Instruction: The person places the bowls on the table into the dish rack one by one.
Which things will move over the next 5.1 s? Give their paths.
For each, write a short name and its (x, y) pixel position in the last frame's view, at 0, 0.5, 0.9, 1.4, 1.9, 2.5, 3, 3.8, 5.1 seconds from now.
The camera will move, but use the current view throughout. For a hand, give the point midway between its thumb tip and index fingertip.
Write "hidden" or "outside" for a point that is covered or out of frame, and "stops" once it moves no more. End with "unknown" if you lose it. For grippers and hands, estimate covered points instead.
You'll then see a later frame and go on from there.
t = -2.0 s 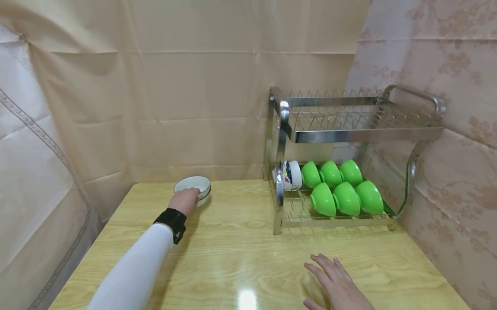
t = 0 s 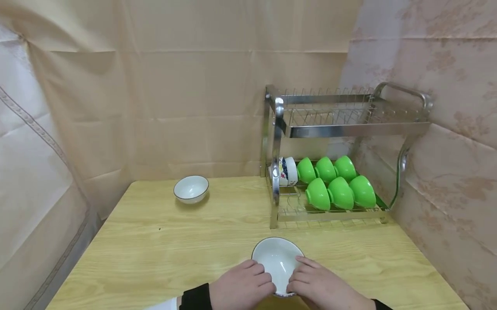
white floral ceramic bowl: (278, 265) (279, 263) (281, 257) (303, 226) (308, 200) (301, 193) (299, 193) stops
left hand: (271, 293) (273, 292) (275, 276) (277, 269) (279, 274) (276, 269) (276, 271) (275, 272) (268, 263)
right hand: (290, 291) (294, 291) (291, 282) (309, 235) (314, 203) (306, 193) (304, 191) (299, 195) (317, 209)

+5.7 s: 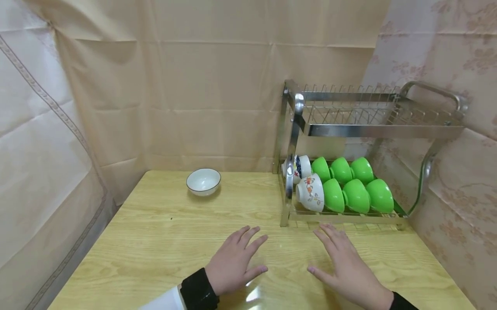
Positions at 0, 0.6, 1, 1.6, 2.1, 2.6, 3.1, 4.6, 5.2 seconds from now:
white floral ceramic bowl: (203, 182) (203, 182) (203, 179) (216, 194) (231, 210) (282, 258) (291, 262) (313, 197) (310, 193)
left hand: (267, 250) (224, 189) (213, 191) unknown
right hand: (312, 248) (309, 266) (312, 269) (311, 267) (304, 263) (296, 279) (302, 288) (322, 196) (317, 187)

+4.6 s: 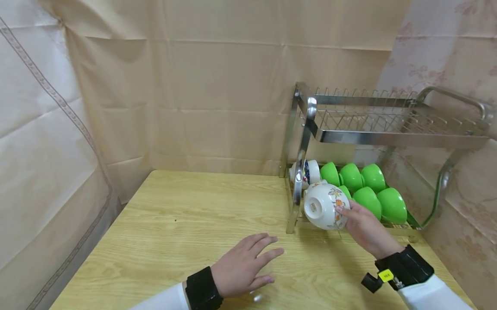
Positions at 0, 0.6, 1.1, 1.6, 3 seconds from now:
white floral ceramic bowl: (326, 206) (322, 202) (317, 200) (310, 202) (306, 200)
right hand: (333, 204) (328, 194) (323, 188) (313, 185) (306, 193)

